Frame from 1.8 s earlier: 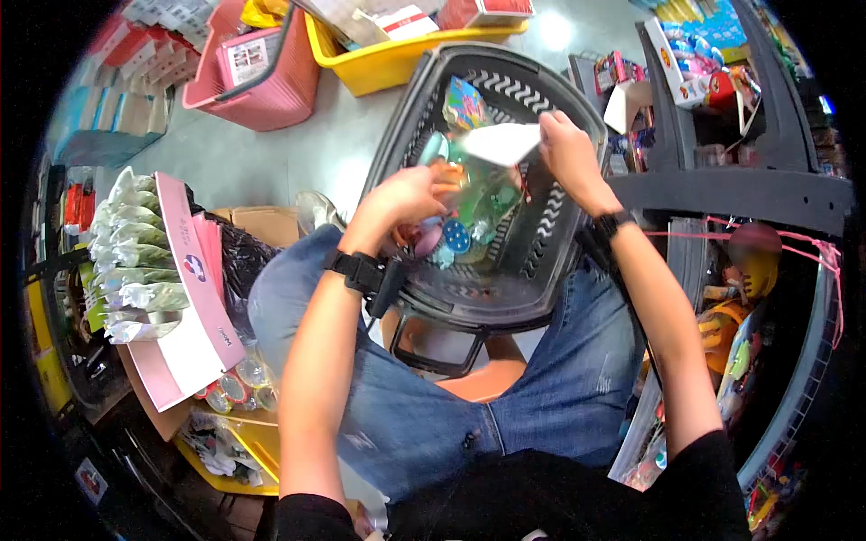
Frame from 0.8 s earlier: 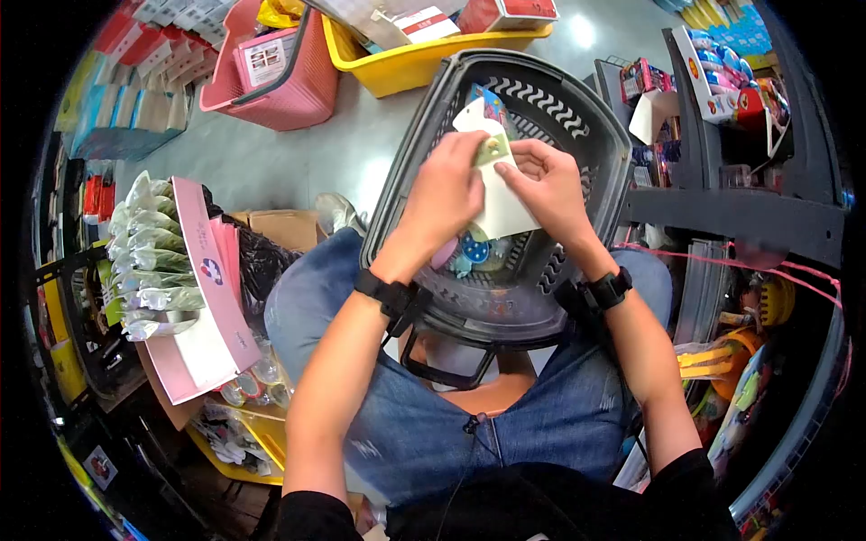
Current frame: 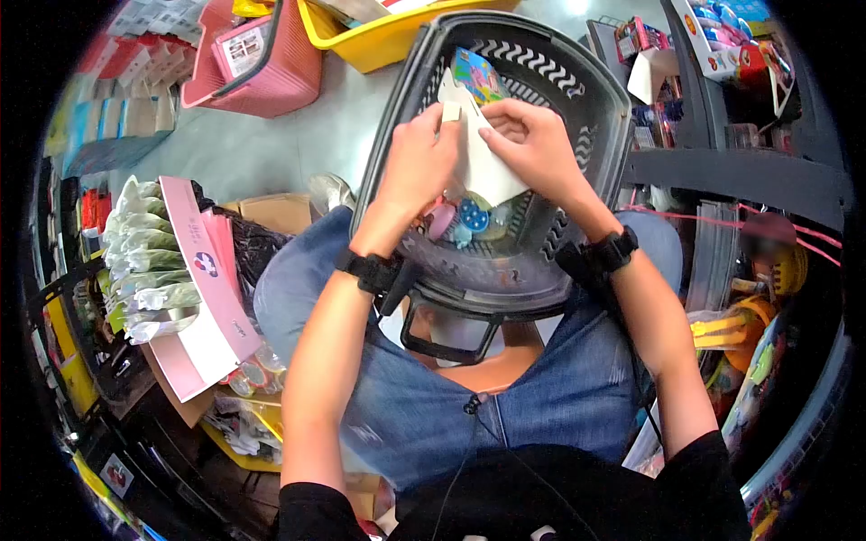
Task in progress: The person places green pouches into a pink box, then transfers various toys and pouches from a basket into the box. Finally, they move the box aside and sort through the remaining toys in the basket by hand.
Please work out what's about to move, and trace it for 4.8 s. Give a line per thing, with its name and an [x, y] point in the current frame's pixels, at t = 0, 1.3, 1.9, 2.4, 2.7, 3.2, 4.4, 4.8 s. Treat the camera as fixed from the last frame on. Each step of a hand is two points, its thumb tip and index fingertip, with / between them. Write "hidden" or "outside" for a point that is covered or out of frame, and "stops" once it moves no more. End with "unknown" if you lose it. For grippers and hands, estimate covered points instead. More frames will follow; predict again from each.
bottle-shaped green and white backing card: [476, 149] [391, 109] [413, 106] [442, 111] [451, 110] [489, 119] [486, 98] [481, 93]
clear pouch with green figure: hidden [509, 193] [540, 180] [530, 90] [475, 104] [493, 145] hidden hidden
left hand: [452, 116]/[454, 119] [335, 86]/[340, 69] [356, 93]/[357, 65] [395, 99]/[394, 73] [410, 83]/[419, 67] [471, 117]/[466, 82] [490, 134]/[472, 98] [488, 132]/[479, 85]
right hand: [486, 130]/[483, 116] [520, 186]/[519, 157] [560, 163]/[557, 151] [534, 128]/[542, 99] [489, 143]/[486, 123] [512, 123]/[523, 100] [505, 137]/[507, 90] [498, 140]/[506, 83]

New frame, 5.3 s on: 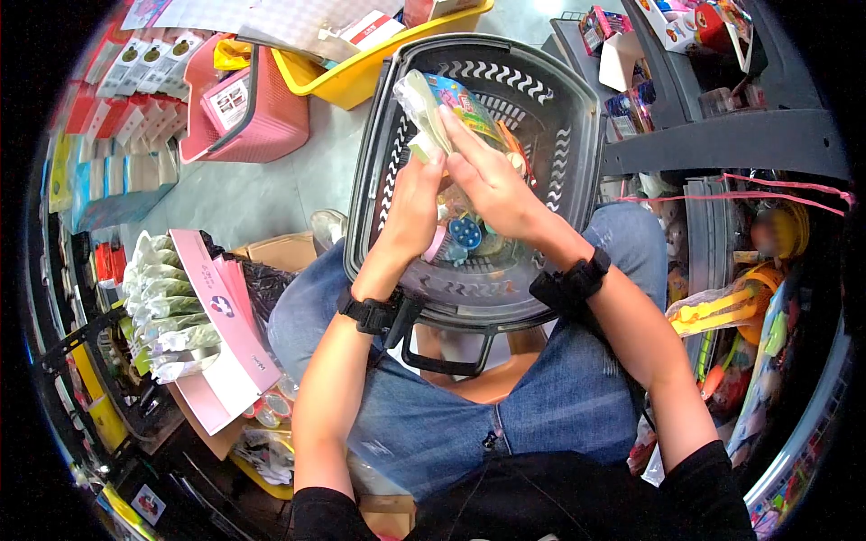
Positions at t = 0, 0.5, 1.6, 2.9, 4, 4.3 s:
bottle-shaped green and white backing card: [426, 119] [433, 140] [460, 108] [458, 155] [452, 147] [454, 149]
left hand: [432, 151]/[454, 142] [443, 154]/[442, 135] [450, 151]/[462, 130] [418, 147]/[411, 134] [409, 142]/[404, 135] [409, 144]/[394, 123]
right hand: [453, 160]/[450, 116] [455, 162]/[449, 149] [457, 161]/[457, 135] [463, 140]/[488, 119] [456, 144]/[476, 120] [459, 143]/[480, 119]

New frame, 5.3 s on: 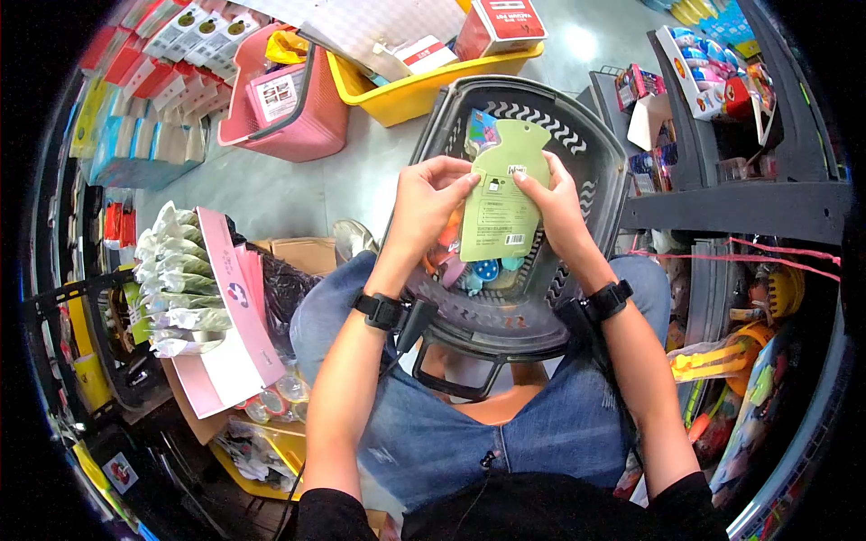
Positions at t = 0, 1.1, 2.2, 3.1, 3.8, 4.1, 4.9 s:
bottle-shaped green and white backing card: [503, 192] [160, 244] [205, 328] [204, 333] [215, 339] stops
clear pouch with cartoon pattern: hidden [493, 225] [493, 225] [493, 225] [502, 223] [512, 221] [496, 241]
left hand: [477, 178]/[476, 170] [174, 302]/[169, 311] [207, 319]/[214, 332] [210, 309]/[216, 329] [494, 230]/[493, 213] [509, 216]/[500, 192] [522, 216]/[517, 209]
right hand: [518, 175]/[523, 155] [502, 195]/[495, 189] [487, 226]/[482, 219] [531, 186]/[529, 176] [596, 148]/[584, 145] [624, 139]/[608, 137] [642, 142]/[628, 137]

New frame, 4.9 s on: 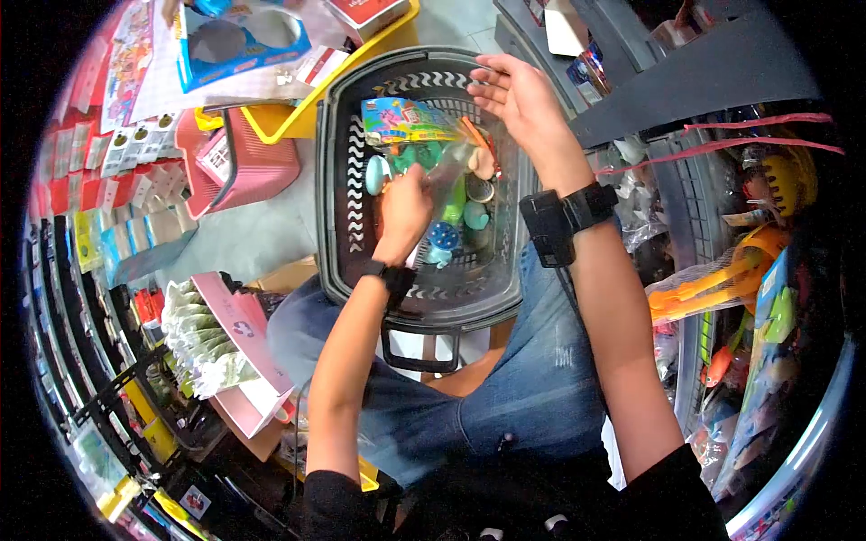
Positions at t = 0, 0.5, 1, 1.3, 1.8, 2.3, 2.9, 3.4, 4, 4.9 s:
clear pouch with green and blue insert: [447, 176] [347, 200] [349, 223] [344, 260] [289, 404] [300, 489] [280, 465] [238, 394] [251, 395] [251, 395]
clear pouch with cartoon pattern: [433, 213] [408, 243] [439, 123] [390, 196] [339, 380] [315, 472] [293, 455] [238, 395] [247, 398] [247, 398]
left hand: [426, 188]/[418, 183] [350, 221]/[349, 212] [311, 229]/[316, 229] [332, 292]/[313, 274] [311, 454]/[262, 439] [306, 518]/[293, 512] [291, 491]/[277, 480] [242, 414]/[244, 411] unknown
right hand: [492, 60]/[477, 63] [367, 215]/[386, 186] [453, 119]/[443, 115] [425, 265]/[414, 246] [347, 450]/[351, 432] [312, 522]/[291, 494] [318, 492]/[303, 469] [581, 446]/[579, 409] [591, 389]/[581, 376] [522, 336]/[514, 328]

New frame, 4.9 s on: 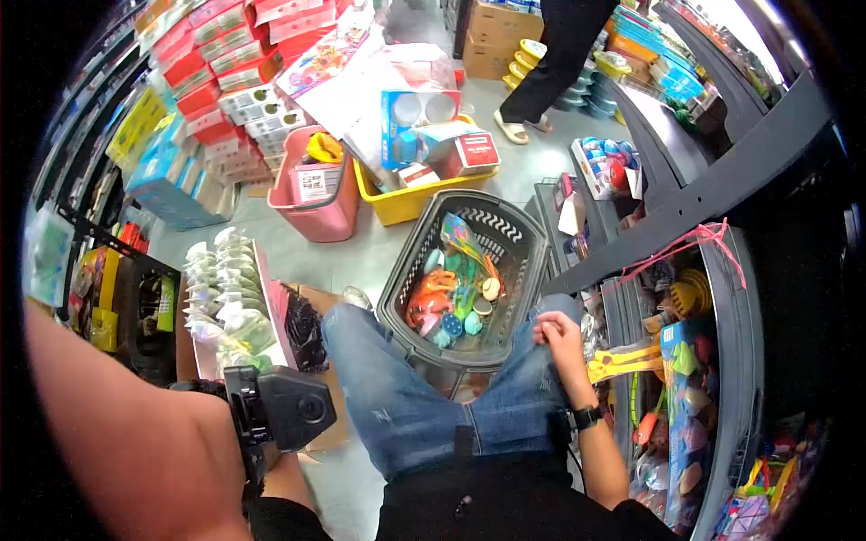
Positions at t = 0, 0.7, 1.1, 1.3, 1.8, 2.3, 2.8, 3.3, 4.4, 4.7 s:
right hand: [543, 322]/[538, 320] [495, 291]/[495, 295] [496, 290]/[493, 294] [491, 293]/[493, 295] [481, 261]/[484, 266] [437, 231]/[449, 227] [459, 251]/[463, 258] [448, 235]/[459, 240] [471, 248]/[476, 256] [488, 271]/[492, 276]

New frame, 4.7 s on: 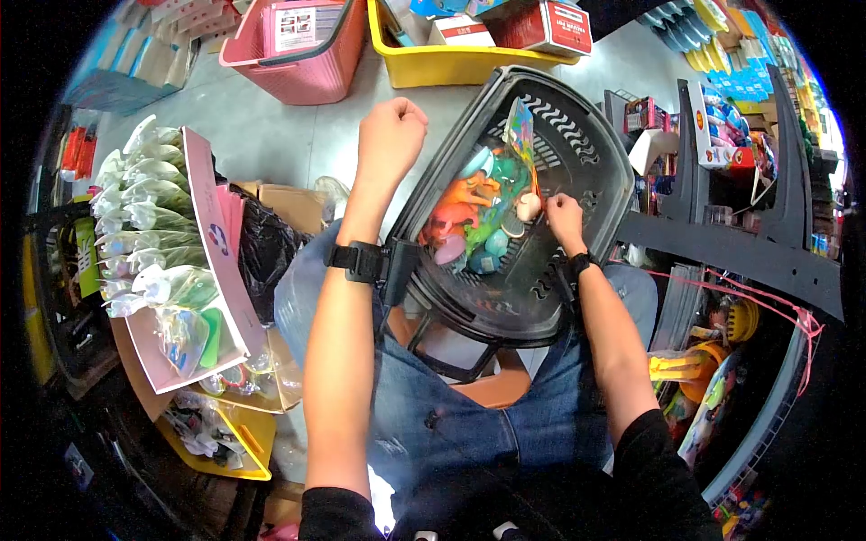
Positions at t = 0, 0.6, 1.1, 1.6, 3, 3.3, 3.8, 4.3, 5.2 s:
pink oval toy: [449, 249] [449, 249] [449, 249] [449, 249] [449, 249] [449, 249] [537, 233] [534, 227] [513, 226]
light teal toy brush: [475, 162] [475, 162] [475, 162] hidden hidden hidden [585, 349] [580, 337] [603, 311]
left hand: [409, 117]/[419, 125] [412, 119]/[424, 125] [415, 116]/[424, 125] [416, 116]/[424, 125] [429, 118]/[435, 125] [465, 136]/[463, 147] [587, 335]/[601, 279] [587, 302]/[594, 302] [589, 303]/[591, 292]
right hand: [550, 198]/[550, 204] [531, 227]/[534, 231] [516, 186]/[521, 188] [490, 171]/[495, 179] [460, 238]/[459, 238] [520, 253]/[522, 253] [612, 321]/[606, 320] [630, 321]/[608, 326] [594, 335]/[612, 314]

